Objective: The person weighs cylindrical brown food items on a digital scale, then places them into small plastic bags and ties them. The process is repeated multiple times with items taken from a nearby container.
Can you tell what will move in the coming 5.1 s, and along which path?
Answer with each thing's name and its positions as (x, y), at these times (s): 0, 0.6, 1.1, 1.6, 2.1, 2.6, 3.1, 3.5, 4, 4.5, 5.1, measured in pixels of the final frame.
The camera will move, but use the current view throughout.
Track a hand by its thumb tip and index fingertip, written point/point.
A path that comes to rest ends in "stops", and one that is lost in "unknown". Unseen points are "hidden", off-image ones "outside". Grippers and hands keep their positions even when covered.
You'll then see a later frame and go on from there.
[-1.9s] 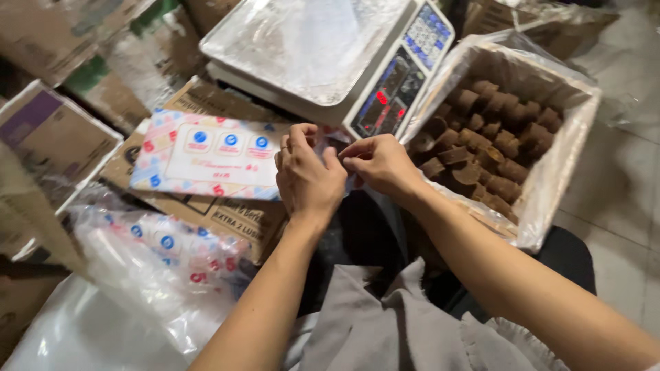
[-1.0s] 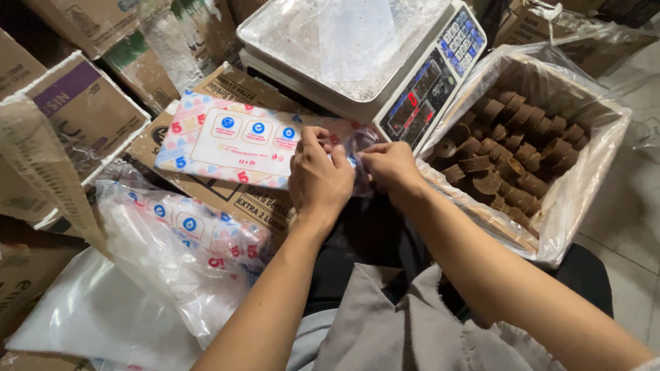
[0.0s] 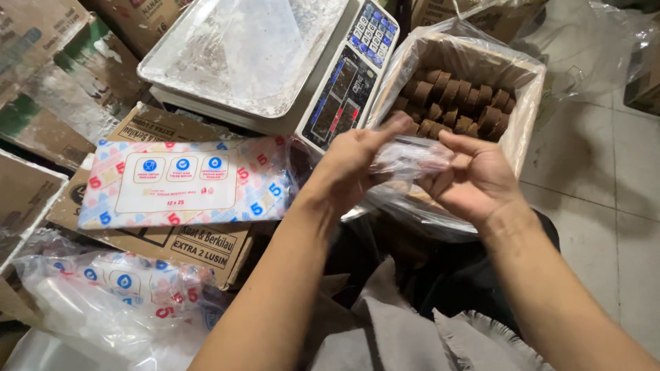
small clear plastic bag: (409, 160) (398, 128) (417, 104) (416, 108) (390, 112) (382, 119) (363, 122) (354, 126) (346, 134) (340, 135) (353, 154)
short stack of brown discs: hidden hidden hidden hidden hidden hidden (426, 50) (256, 28) (259, 48) (265, 41) (265, 41)
left hand: (392, 136)/(383, 140) (383, 121)/(388, 108) (394, 103)/(404, 89) (394, 107)/(406, 94) (370, 109)/(381, 93) (357, 118)/(370, 101) (336, 116)/(349, 97) (325, 120)/(336, 99) (314, 129)/(327, 106) (310, 130)/(322, 109) (319, 139)/(332, 117)
right hand: (442, 138)/(440, 136) (429, 112)/(425, 105) (434, 92)/(476, 74) (438, 87)/(477, 69) (450, 97)/(465, 82) (422, 124)/(433, 93) (411, 61)/(430, 35) (253, 1)/(257, 12) (267, 29)/(267, 6) (294, 57)/(283, 8) (423, 164)/(418, 123)

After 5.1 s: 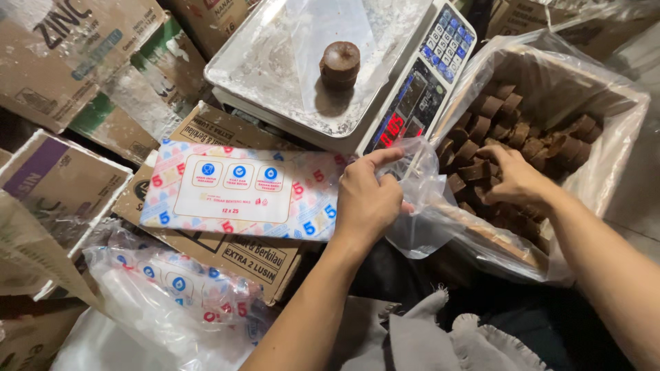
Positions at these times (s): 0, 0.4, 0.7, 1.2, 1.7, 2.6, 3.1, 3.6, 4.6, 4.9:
small clear plastic bag: (421, 198) (420, 200) (423, 201) (418, 201) (404, 187) (402, 191) (413, 203) (412, 201) (400, 197) (399, 195)
tall stack of brown discs: hidden (490, 171) (497, 181) (497, 172) (400, 26) (364, 42) stops
left hand: (385, 179)/(400, 154) (388, 184)/(402, 161) (390, 185)/(403, 162) (386, 187)/(400, 162) (367, 178)/(382, 150) (365, 189)/(382, 159) (371, 192)/(387, 164) (368, 190)/(384, 165) (363, 190)/(377, 166) (362, 189)/(378, 165)
right hand: (484, 197)/(483, 150) (477, 176)/(492, 148) (485, 203)/(490, 166) (480, 191)/(497, 157) (397, 62)/(407, 5) (400, 50)/outside (498, 137)/(498, 123) (491, 187)/(492, 177) (477, 178)/(532, 175) (497, 170)/(539, 166)

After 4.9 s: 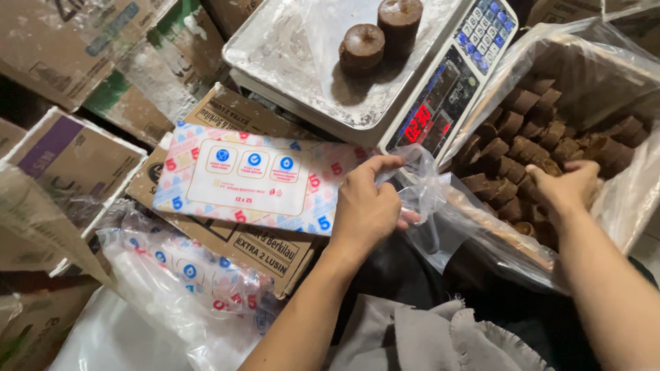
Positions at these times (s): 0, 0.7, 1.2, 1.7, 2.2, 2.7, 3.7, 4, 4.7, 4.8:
small clear plastic bag: (423, 198) (420, 193) (417, 197) (424, 203) (417, 194) (422, 199) (469, 223) (466, 222) (466, 213) (463, 210)
small brown disc piece: (552, 175) (417, 55) (369, 90) stops
thick brown disc: (399, 12) (399, 12) (399, 12) (399, 12) (399, 12) (460, 25) hidden hidden hidden hidden
brown disc: hidden hidden hidden hidden hidden hidden hidden hidden (527, 171) (507, 196)
left hand: (384, 189)/(401, 163) (380, 185)/(396, 158) (374, 189)/(389, 158) (379, 192)/(398, 163) (375, 191)/(394, 161) (380, 192)/(400, 163) (428, 211)/(451, 185) (427, 212)/(449, 186) (429, 204)/(450, 177) (427, 204)/(449, 177)
right hand: (524, 172)/(570, 171) (413, 75)/(448, 31) (402, 76)/(426, 44) (529, 74)/(540, 61) (417, 46)/outside (463, 35)/outside (478, 215)/(515, 212) (472, 214)/(511, 216) (542, 163)/(539, 170) (540, 169)/(539, 171)

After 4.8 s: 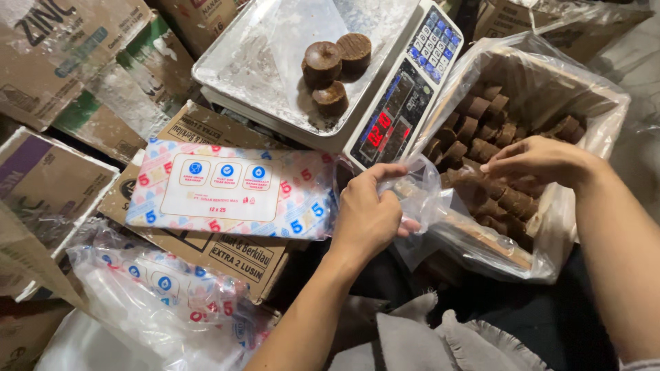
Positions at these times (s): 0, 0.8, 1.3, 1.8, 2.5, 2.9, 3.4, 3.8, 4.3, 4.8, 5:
small clear plastic bag: (419, 201) (414, 177) (413, 176) (419, 181) (429, 169) (440, 151) (448, 180) (438, 185) (443, 186) (440, 186) (436, 182)
brown disc: hidden hidden hidden hidden hidden (495, 130) (444, 25) (349, 33) (355, 39) stops
left hand: (386, 198)/(404, 172) (383, 179)/(401, 161) (382, 177)/(401, 159) (385, 179)/(405, 158) (397, 169)/(416, 149) (412, 147)/(425, 128) (423, 169)/(433, 151) (410, 173)/(420, 154) (413, 175)/(424, 155) (408, 178)/(421, 157) (404, 182)/(419, 161)
right hand: (495, 164)/(495, 166) (482, 129)/(500, 123) (493, 121)/(534, 123) (516, 107)/(510, 103) (497, 129)/(511, 117) (495, 132)/(504, 125) (458, 27)/(464, 17) (363, 24)/(365, 24) (395, 28)/(394, 27) (378, 51)/(359, 11) (366, 69)/(337, 24)

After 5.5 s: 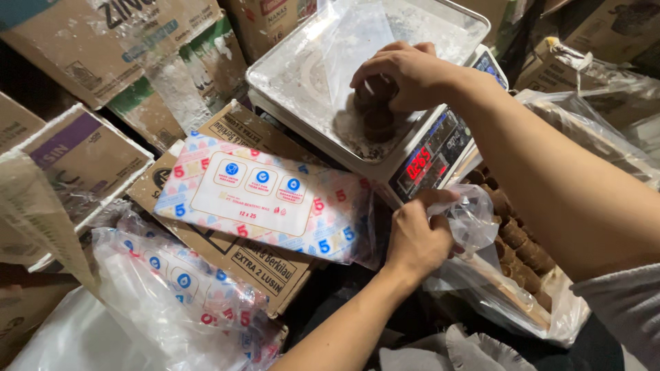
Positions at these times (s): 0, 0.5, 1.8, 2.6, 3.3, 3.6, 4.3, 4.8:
small clear plastic bag: (466, 225) (454, 218) (446, 213) (462, 233) stops
short stack of brown discs: (373, 93) (376, 49) (369, 65) stops
brown disc: hidden (372, 91) (386, 52) hidden hidden hidden hidden hidden
left hand: (436, 218)/(452, 201) (423, 206)/(439, 188) (413, 197)/(428, 178) (444, 218)/(457, 208) (443, 215)/(455, 205) (445, 211)/(458, 201) stops
right hand: (402, 108)/(357, 87) (370, 73)/(376, 40) (379, 57)/(382, 40) (533, 202)/(553, 191) (563, 190)/(591, 177) (508, 201)/(517, 189) (589, 185)/(604, 178) (506, 127)/(522, 108)

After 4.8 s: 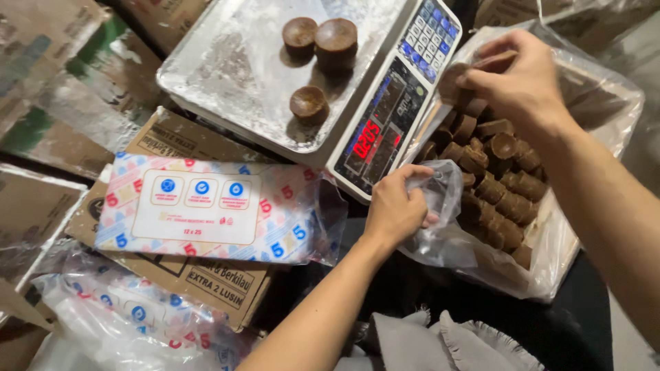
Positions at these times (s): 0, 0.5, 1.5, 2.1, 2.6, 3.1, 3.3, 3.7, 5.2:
small clear plastic bag: (438, 206) (423, 225) (372, 241) (360, 238) (322, 251) (302, 257) (279, 260) (267, 265) (251, 252)
tall stack of brown discs: (336, 45) (336, 45) (336, 45) (336, 45) (336, 45) (336, 45) (336, 45) (333, 47) (205, 184)
small brown disc piece: (308, 105) (308, 105) (308, 105) (308, 105) (308, 101) (259, 149) (259, 170) hidden hidden
brown disc: (336, 36) (336, 36) (336, 36) (336, 36) (336, 36) (336, 36) (336, 36) (336, 34) (197, 180)
brown disc: (456, 85) (313, 83) (309, 86) (297, 169) (296, 178) hidden hidden hidden hidden
left hand: (412, 193)/(429, 175) (399, 208)/(415, 180) (326, 218)/(336, 181) (301, 189)/(322, 167) (284, 196)/(301, 160) (248, 200)/(260, 156) (244, 209)/(243, 152) (241, 195)/(249, 176) (226, 228)/(196, 150)
right hand: (470, 81)/(486, 55) (328, 72)/(335, 55) (297, 123)/(314, 62) (312, 197)/(270, 151) (300, 124)/(291, 80) (253, 191)/(239, 152) (253, 198)/(216, 180) (326, 78)/(337, 8) (243, 106)/(223, 75)

